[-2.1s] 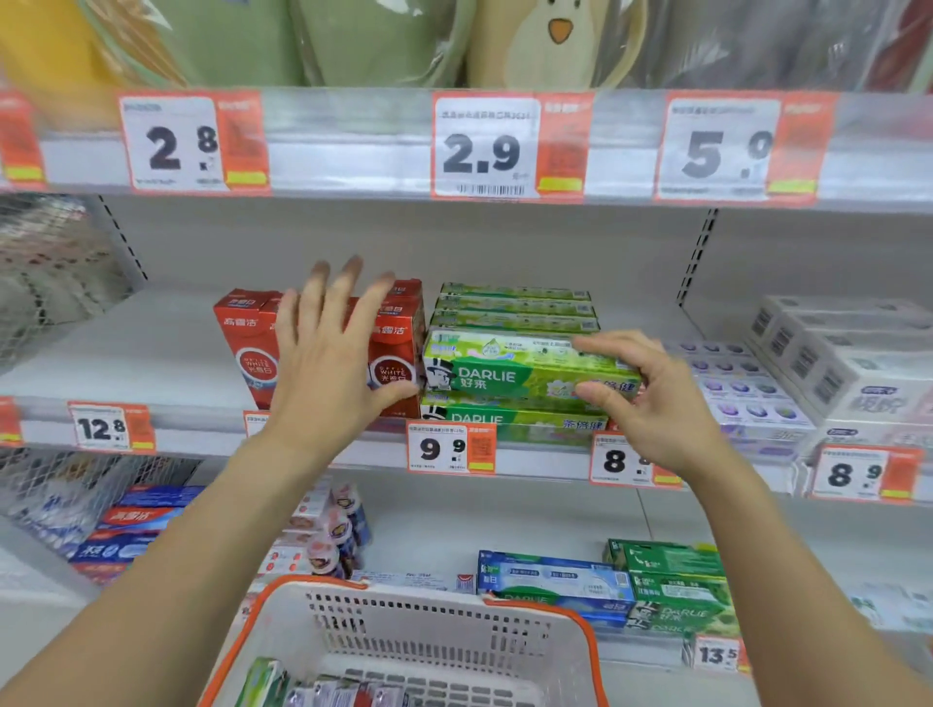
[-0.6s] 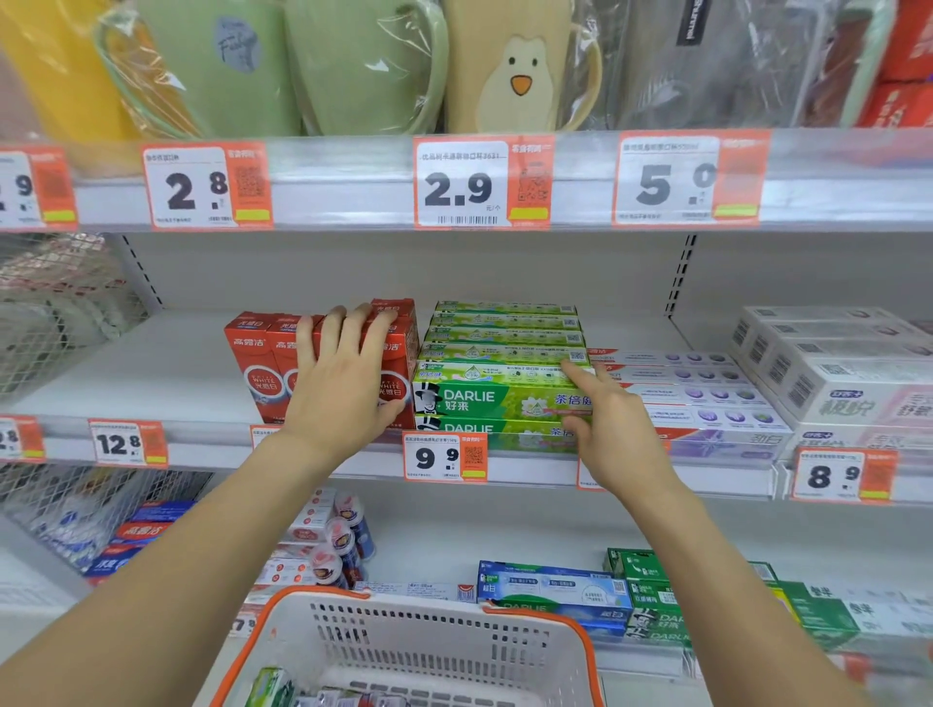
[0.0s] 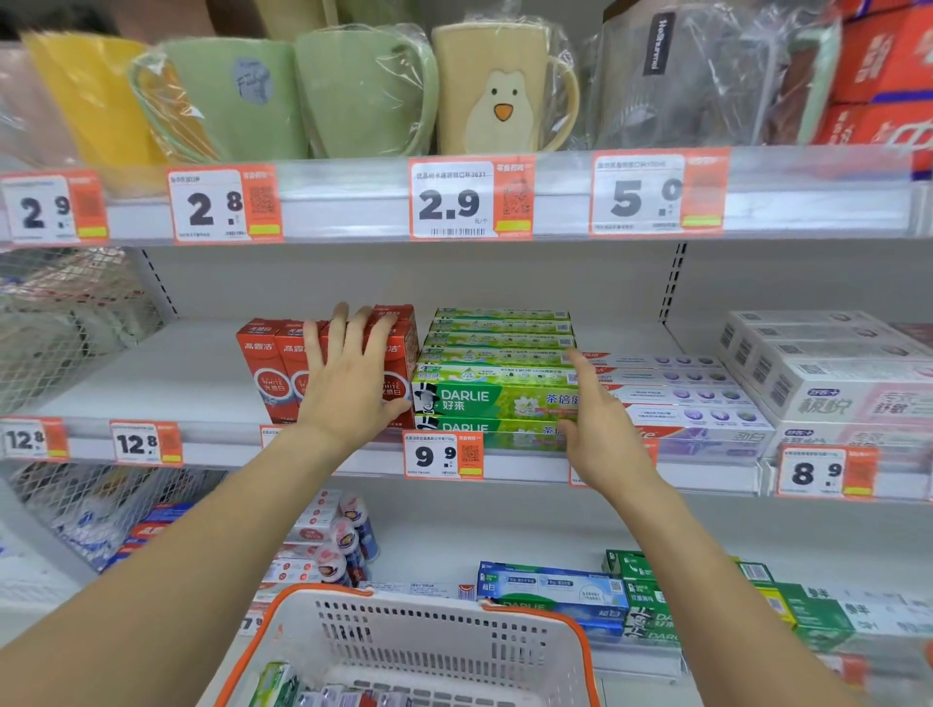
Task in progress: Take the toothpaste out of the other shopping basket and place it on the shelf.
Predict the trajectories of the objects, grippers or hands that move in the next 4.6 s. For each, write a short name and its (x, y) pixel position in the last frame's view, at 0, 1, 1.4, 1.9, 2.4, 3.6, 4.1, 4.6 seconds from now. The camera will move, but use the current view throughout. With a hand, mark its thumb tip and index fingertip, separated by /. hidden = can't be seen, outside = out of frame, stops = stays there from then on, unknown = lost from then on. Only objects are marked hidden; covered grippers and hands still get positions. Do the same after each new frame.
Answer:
green Darlie toothpaste box: (274, 687) outside outside (396, 672) (461, 529) (524, 359) (512, 358) (504, 326)
left hand: (412, 400)/(386, 318) outside outside (347, 621)/(359, 629) (390, 521)/(400, 518) (422, 396)/(390, 299) (430, 399)/(403, 306) (424, 403)/(397, 314)
right hand: (566, 428)/(568, 353) outside outside outside/(391, 654) (544, 557)/(521, 501) (577, 362)/(594, 341) (549, 368)/(575, 327) (546, 328)/(563, 303)

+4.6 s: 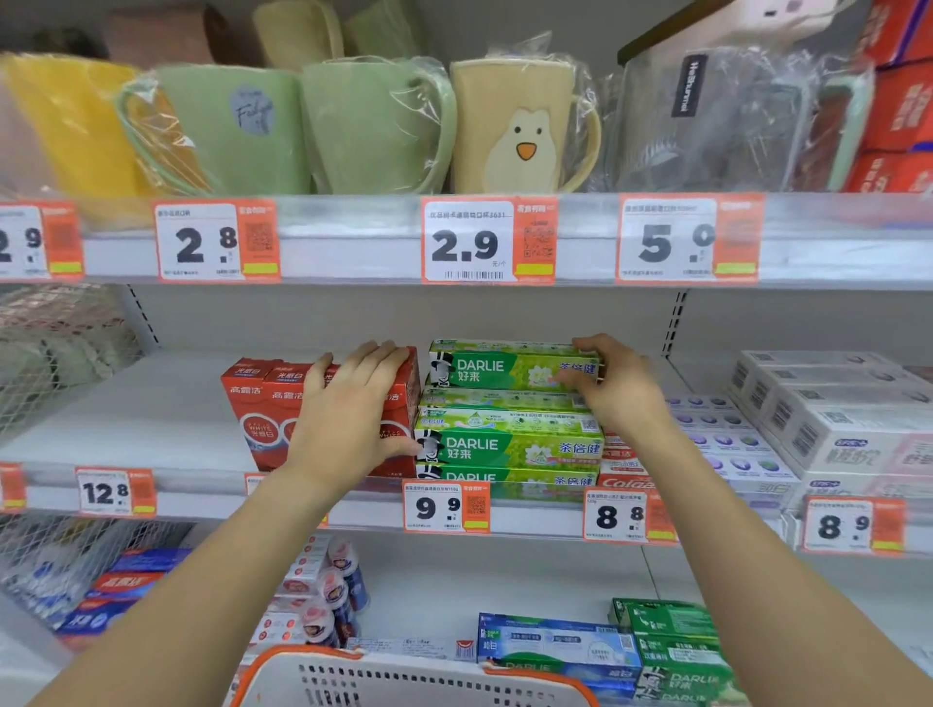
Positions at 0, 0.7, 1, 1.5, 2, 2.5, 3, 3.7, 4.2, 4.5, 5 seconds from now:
Colgate 360 box with purple label: hidden hidden hidden hidden outside outside outside outside outside outside (154, 653)
Colgate 360 box with purple label: hidden hidden hidden outside outside outside outside outside outside outside (166, 664)
left hand: (427, 450)/(399, 353) (432, 442)/(401, 346) (423, 436)/(401, 335) outside/(388, 683) outside outside outside outside outside outside (226, 636)/(251, 612)
right hand: (557, 368)/(573, 341) (557, 369)/(563, 331) (598, 378)/(607, 336) outside outside outside outside outside outside outside outside/(246, 621)

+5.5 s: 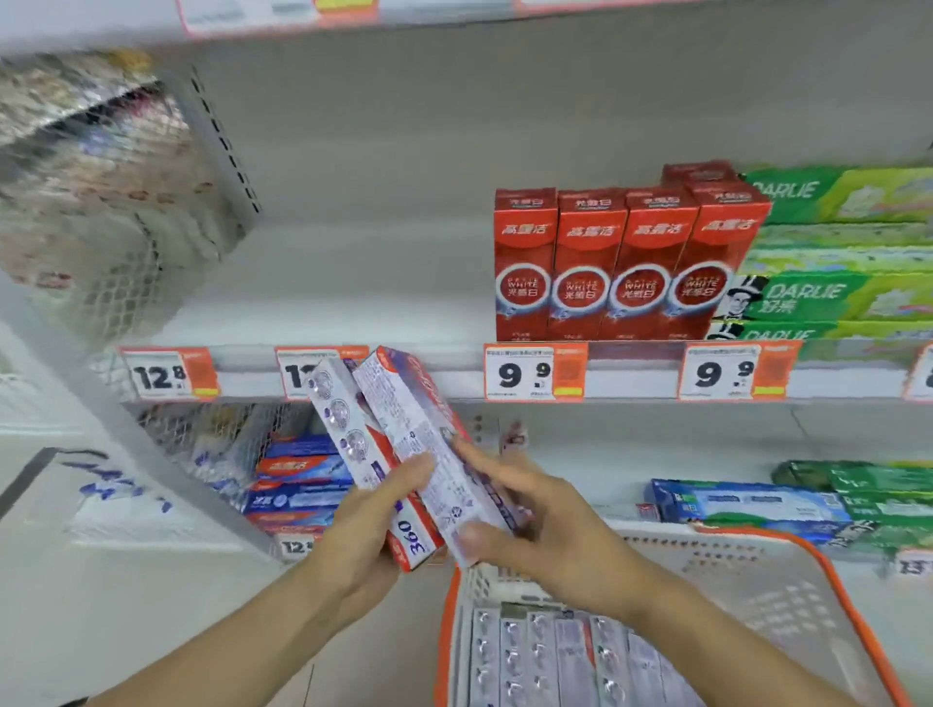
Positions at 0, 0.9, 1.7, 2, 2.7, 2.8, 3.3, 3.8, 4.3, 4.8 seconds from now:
Colgate 360 box with purple label: (370, 461) (182, 437) (221, 428) (222, 430) (232, 283) (246, 286) (233, 286) (243, 289) (242, 287) (225, 285)
Colgate 360 box with purple label: (434, 455) (12, 289) (144, 334) (144, 334) (144, 334) (144, 334) (194, 326) (238, 327) (258, 324) (252, 310)
left hand: (447, 468)/(447, 446) (152, 456)/(199, 426) (187, 435)/(209, 421) (176, 447)/(231, 426) (211, 365)/(189, 306) (215, 364)/(191, 308) (191, 344)/(116, 303) (187, 341)/(156, 315) (184, 342)/(133, 312) (379, 527)/(379, 532)
right hand: (453, 526)/(452, 438) (277, 375)/(297, 295) (303, 293)/(266, 260) (175, 317)/(212, 314) (266, 286)/(267, 255) (283, 297)/(280, 279) (255, 301)/(260, 277) (248, 301)/(269, 281) (245, 294)/(281, 263) (457, 564)/(454, 568)

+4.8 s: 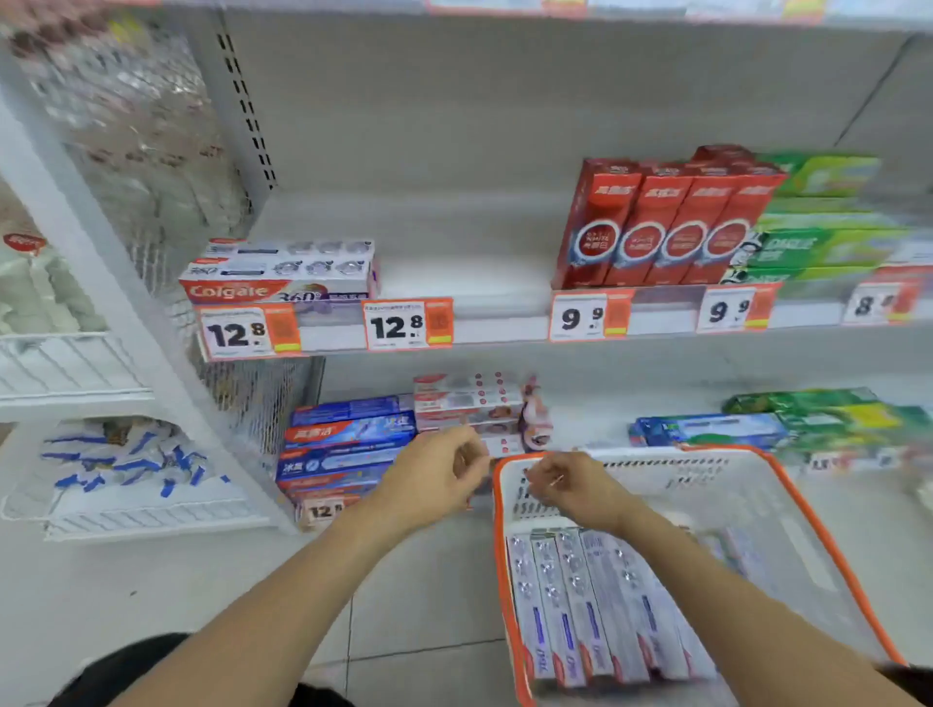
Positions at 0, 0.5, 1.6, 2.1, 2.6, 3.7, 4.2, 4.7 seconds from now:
Colgate 360 box with green label: hidden (626, 598) (675, 542) (564, 529) (519, 454) (434, 283) (471, 287) (471, 287)
Colgate 360 box with green label: hidden (581, 599) (603, 578) (516, 495) (410, 401) (340, 312) (376, 306) (422, 178)
left hand: (481, 459)/(481, 463) (595, 631)/(563, 582) (603, 607)/(595, 594) (562, 571)/(522, 503) (417, 451)/(410, 403) (346, 339)/(337, 317) (380, 365)/(355, 301) (356, 287)/(292, 223)
right hand: (533, 489)/(536, 490) (584, 640)/(622, 571) (680, 573)/(663, 553) (567, 534)/(554, 513) (552, 415)/(542, 341) (489, 293)/(467, 259) (439, 273)/(392, 145) (457, 201)/(469, 148)

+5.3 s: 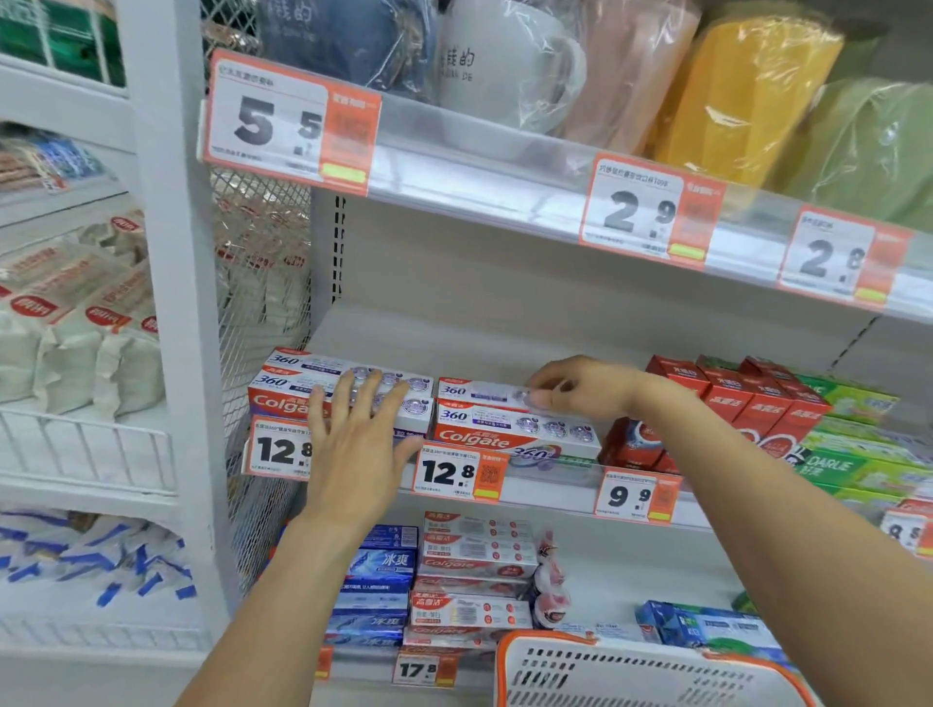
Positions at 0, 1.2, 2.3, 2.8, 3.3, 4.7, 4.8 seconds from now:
left hand: (421, 434)/(399, 381) (444, 436)/(425, 397) outside outside outside outside outside/(585, 700)
right hand: (527, 396)/(527, 385) (489, 448)/(500, 398) outside outside outside outside outside

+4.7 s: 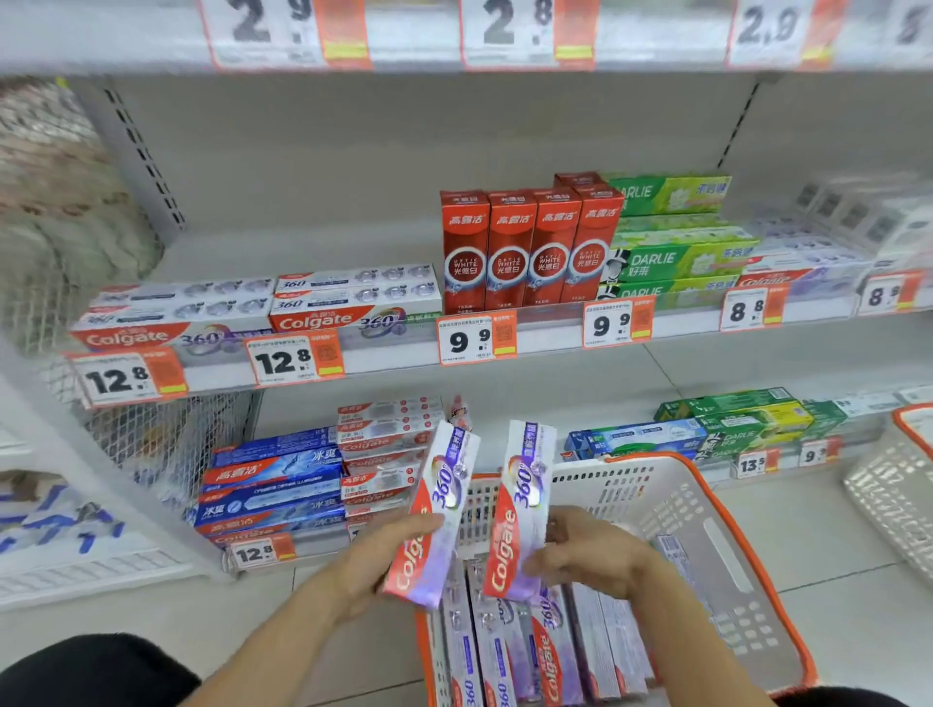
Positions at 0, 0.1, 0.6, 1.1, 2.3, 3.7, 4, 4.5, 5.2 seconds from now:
Colgate 360 box with purple label: (520, 510) (502, 511) (398, 544) (294, 313) (180, 270) stops
Colgate 360 box with purple label: (432, 515) (428, 516) (337, 524) (165, 386) (149, 340) (200, 252) (203, 252) (204, 253) (178, 252)
left hand: (454, 533)/(452, 525) (452, 531)/(444, 510) (360, 579)/(363, 504) (216, 410)/(177, 379) (183, 366)/(133, 326) (200, 348)/(174, 292) (201, 347)/(174, 291) (200, 352)/(180, 298) (394, 462)/(393, 465)
right hand: (524, 573)/(510, 544) (499, 577)/(488, 538) (404, 540)/(413, 492) (346, 279)/(375, 221) (177, 211)/(180, 208) (239, 253)/(239, 242) (235, 254)/(245, 244) (226, 262)/(252, 251) (484, 482)/(488, 499)

